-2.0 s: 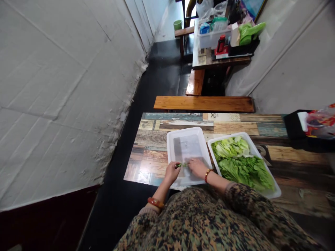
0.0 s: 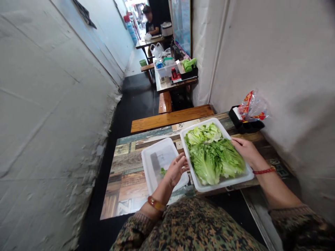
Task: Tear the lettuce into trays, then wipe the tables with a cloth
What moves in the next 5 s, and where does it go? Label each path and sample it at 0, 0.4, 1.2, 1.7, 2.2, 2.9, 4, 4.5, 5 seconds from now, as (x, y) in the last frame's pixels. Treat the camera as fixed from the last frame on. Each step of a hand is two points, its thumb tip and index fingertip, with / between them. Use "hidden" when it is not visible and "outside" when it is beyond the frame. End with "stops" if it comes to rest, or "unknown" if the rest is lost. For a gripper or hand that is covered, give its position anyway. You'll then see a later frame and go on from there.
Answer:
white tray of lettuce: (215, 155) (169, 160) (162, 168) (162, 168) (161, 167) (161, 167) (161, 171) (158, 175) (143, 189)
left hand: (185, 157)/(185, 154) (143, 165)/(143, 162) (146, 177)/(143, 174) (150, 183)/(148, 180) (161, 182)/(155, 172) (161, 182)/(156, 171) (154, 189)/(153, 184) (148, 201)/(148, 193) (138, 222)/(135, 215)
right hand: (231, 142)/(229, 139) (188, 150)/(183, 146) (177, 159)/(175, 159) (177, 163)/(176, 156) (171, 180)/(165, 169) (169, 180)/(166, 165) (175, 169)/(175, 165) (174, 174)/(171, 170) (162, 179)/(158, 174)

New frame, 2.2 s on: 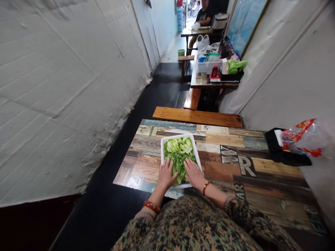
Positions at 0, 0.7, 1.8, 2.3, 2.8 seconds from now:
white tray of lettuce: (181, 159) (181, 159) (180, 163) (177, 166) (162, 173)
left hand: (176, 173)/(173, 161) (177, 173)/(174, 161) (170, 177)/(169, 172) (163, 186)/(163, 178) (152, 200)/(149, 193)
right hand: (187, 175)/(184, 163) (185, 175)/(186, 160) (195, 167)/(194, 163) (193, 171)/(191, 167) (184, 172)/(179, 165)

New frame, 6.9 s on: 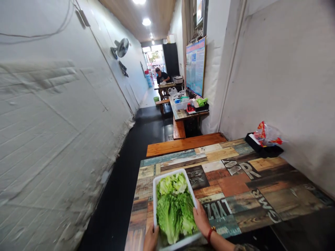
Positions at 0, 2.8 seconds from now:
left hand: (159, 226)/(159, 225) (159, 241)/(153, 226)
right hand: (195, 209)/(193, 199) (195, 216)/(192, 204)

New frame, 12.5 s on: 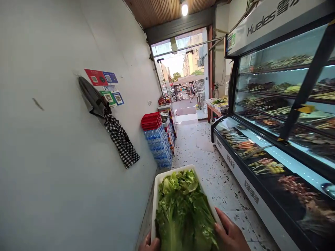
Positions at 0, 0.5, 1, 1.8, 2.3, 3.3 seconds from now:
white tray of lettuce: (183, 213) (187, 138) (182, 118) (170, 111) (165, 112) (162, 111)
right hand: (215, 217)/(213, 206) (197, 139)/(200, 139) (188, 115)/(189, 117) (174, 108)/(175, 109) unknown

